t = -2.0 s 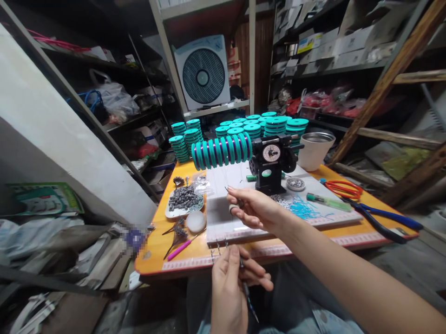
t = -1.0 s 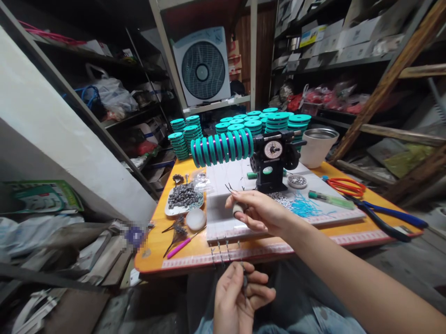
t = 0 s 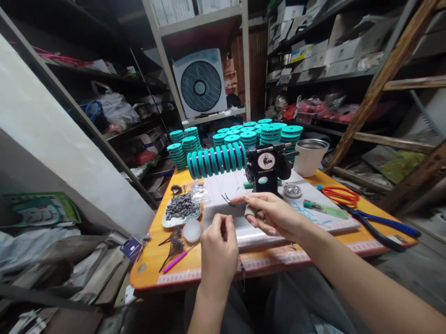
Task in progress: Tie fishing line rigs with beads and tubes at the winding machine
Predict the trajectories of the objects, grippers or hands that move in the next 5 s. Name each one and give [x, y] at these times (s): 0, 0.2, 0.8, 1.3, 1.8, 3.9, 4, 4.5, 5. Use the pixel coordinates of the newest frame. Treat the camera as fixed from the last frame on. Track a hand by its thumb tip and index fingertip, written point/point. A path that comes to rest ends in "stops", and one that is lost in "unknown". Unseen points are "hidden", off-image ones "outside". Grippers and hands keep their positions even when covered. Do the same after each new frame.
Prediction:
bunch of beaded fishing line rigs: [240, 263] [236, 245] [241, 276] [242, 285] [237, 289] hidden hidden [238, 257] hidden
left hand: [236, 218]/[238, 225] [233, 221]/[238, 232] [241, 254]/[247, 265] [240, 257]/[249, 265] [238, 269]/[245, 275] [227, 259]/[225, 243] [229, 248]/[228, 233] [236, 251]/[253, 270] [242, 249]/[238, 241]
right hand: [240, 198]/[228, 202] [228, 200]/[219, 207] [221, 196]/[227, 210] [224, 197]/[228, 211] [233, 267]/[232, 266] [231, 210]/[235, 230] [233, 213]/[236, 233] [230, 218]/[234, 236] [235, 216]/[240, 236]

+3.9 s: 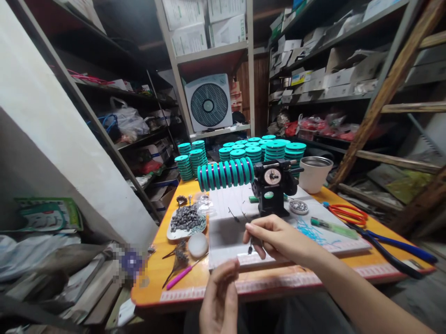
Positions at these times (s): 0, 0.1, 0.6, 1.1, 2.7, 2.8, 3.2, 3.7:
bunch of beaded fishing line rigs: hidden hidden [249, 273] hidden outside [264, 320] [245, 256] [250, 278]
left hand: [238, 273]/[234, 257] [240, 262]/[237, 246] [247, 266]/[264, 288] [252, 264]/[247, 256] unknown
right hand: [241, 223]/[244, 244] [244, 226]/[245, 247] [241, 231]/[244, 251] [246, 229]/[251, 250] [247, 233]/[248, 253] [246, 231]/[243, 249] [245, 218]/[233, 224] [237, 211]/[246, 226]

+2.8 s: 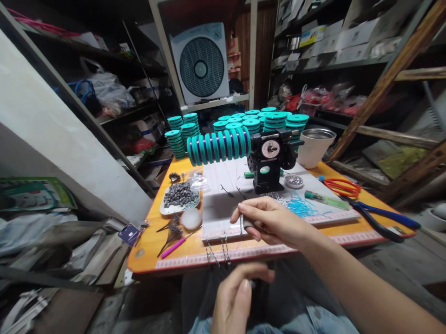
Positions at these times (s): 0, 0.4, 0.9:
bunch of beaded fishing line rigs: [251, 286] [235, 229] [239, 249]
right hand: [236, 205]/[232, 223] [236, 192]/[223, 200] [228, 187]/[237, 201]

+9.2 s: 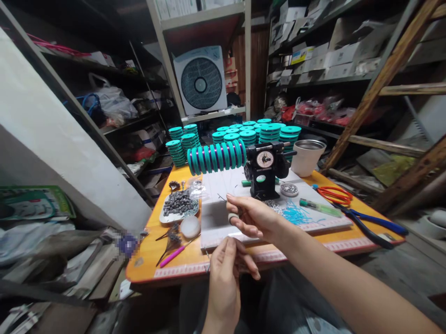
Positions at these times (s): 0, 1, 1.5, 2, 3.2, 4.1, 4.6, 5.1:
bunch of beaded fishing line rigs: [237, 252] [237, 267] [239, 270] [239, 275] [248, 253] [256, 315] [259, 327] [259, 319]
left hand: [238, 236]/[247, 254] [234, 254]/[248, 258] [237, 249]/[240, 263] [233, 247]/[239, 248] [244, 244]/[258, 248] [243, 287]/[267, 321] unknown
right hand: [225, 195]/[234, 211] [226, 194]/[232, 211] [227, 195]/[234, 212] [227, 190]/[221, 197] [248, 250]/[251, 264] [238, 210]/[250, 231] [240, 209]/[252, 230] [240, 212]/[244, 230]

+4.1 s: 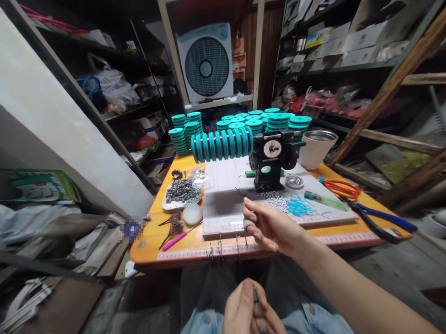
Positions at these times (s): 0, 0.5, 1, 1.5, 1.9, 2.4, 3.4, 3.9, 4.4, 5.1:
bunch of beaded fishing line rigs: [255, 297] [258, 308] [259, 301] [247, 235] [241, 233] [242, 245] [248, 285] [249, 289] [250, 286] [244, 236]
right hand: [242, 198]/[252, 219] [243, 197]/[254, 218] [243, 199]/[246, 218] [242, 195]/[229, 204] [238, 193]/[239, 207] [233, 188]/[245, 208] [239, 189]/[249, 209] [240, 187]/[250, 207] [242, 186]/[244, 205] [245, 186]/[251, 202]

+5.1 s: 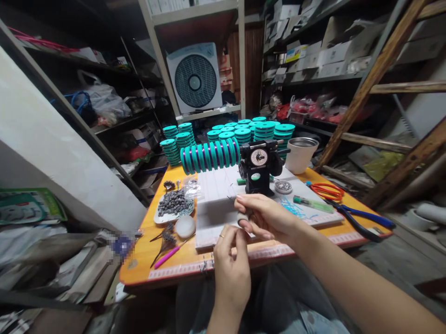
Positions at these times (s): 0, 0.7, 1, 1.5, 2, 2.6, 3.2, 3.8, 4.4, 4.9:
bunch of beaded fishing line rigs: [236, 249] [251, 279] [251, 281] [249, 295] [250, 309] [246, 309] [244, 308] [245, 302] hidden hidden
fishing line rig with dark sinker: hidden hidden hidden hidden hidden hidden hidden [248, 214] [247, 214] [248, 231]
left hand: [244, 228]/[254, 240] [247, 259]/[260, 276] [247, 261]/[261, 278] [246, 273]/[262, 286] [247, 280]/[264, 300] [241, 280]/[263, 295] [242, 279]/[260, 303] [241, 278]/[258, 281] unknown
right hand: [234, 198]/[241, 213] [232, 197]/[241, 211] [232, 197]/[241, 211] [234, 196]/[242, 210] [234, 196]/[243, 210] [233, 196]/[242, 212] [234, 197]/[241, 213] [234, 251]/[230, 251] [218, 184]/[223, 192] [239, 205]/[243, 225]

